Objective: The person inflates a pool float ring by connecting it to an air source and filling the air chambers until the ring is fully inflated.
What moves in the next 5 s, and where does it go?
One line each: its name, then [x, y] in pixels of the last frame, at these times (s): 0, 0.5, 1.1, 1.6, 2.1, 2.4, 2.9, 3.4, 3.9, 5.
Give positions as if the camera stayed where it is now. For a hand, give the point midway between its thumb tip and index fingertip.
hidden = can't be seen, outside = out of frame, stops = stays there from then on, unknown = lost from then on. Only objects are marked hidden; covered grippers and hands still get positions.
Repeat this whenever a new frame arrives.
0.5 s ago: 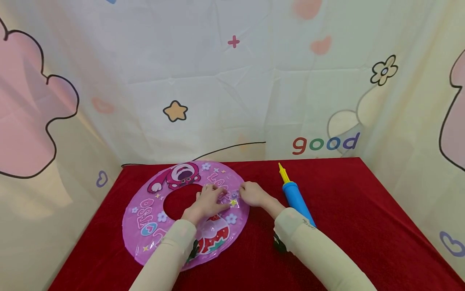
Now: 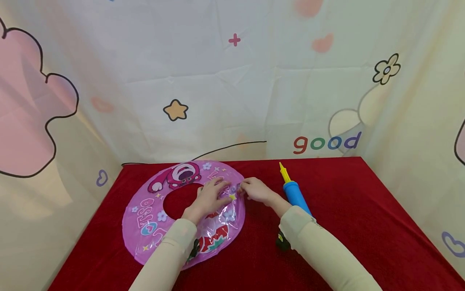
blue and yellow hand pump: [296, 196] [296, 196] [296, 196] [296, 196] [296, 196] [297, 200] [293, 200] [288, 193] [289, 194] [285, 191]
right hand: [243, 185] [241, 185] [242, 187] [250, 192] [279, 181] [291, 191] [287, 192] [285, 191] [283, 192] [278, 189]

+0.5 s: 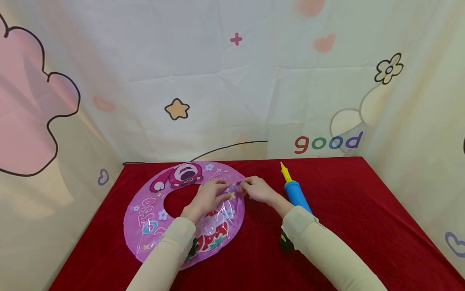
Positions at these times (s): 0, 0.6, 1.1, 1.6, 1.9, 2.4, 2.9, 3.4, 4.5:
blue and yellow hand pump: [297, 196] [297, 196] [297, 196] [297, 196] [298, 200] [294, 200] [289, 192] [290, 193] [287, 191]
right hand: [243, 184] [243, 187] [251, 191] [281, 181] [292, 190] [289, 191] [286, 191] [284, 192] [279, 188]

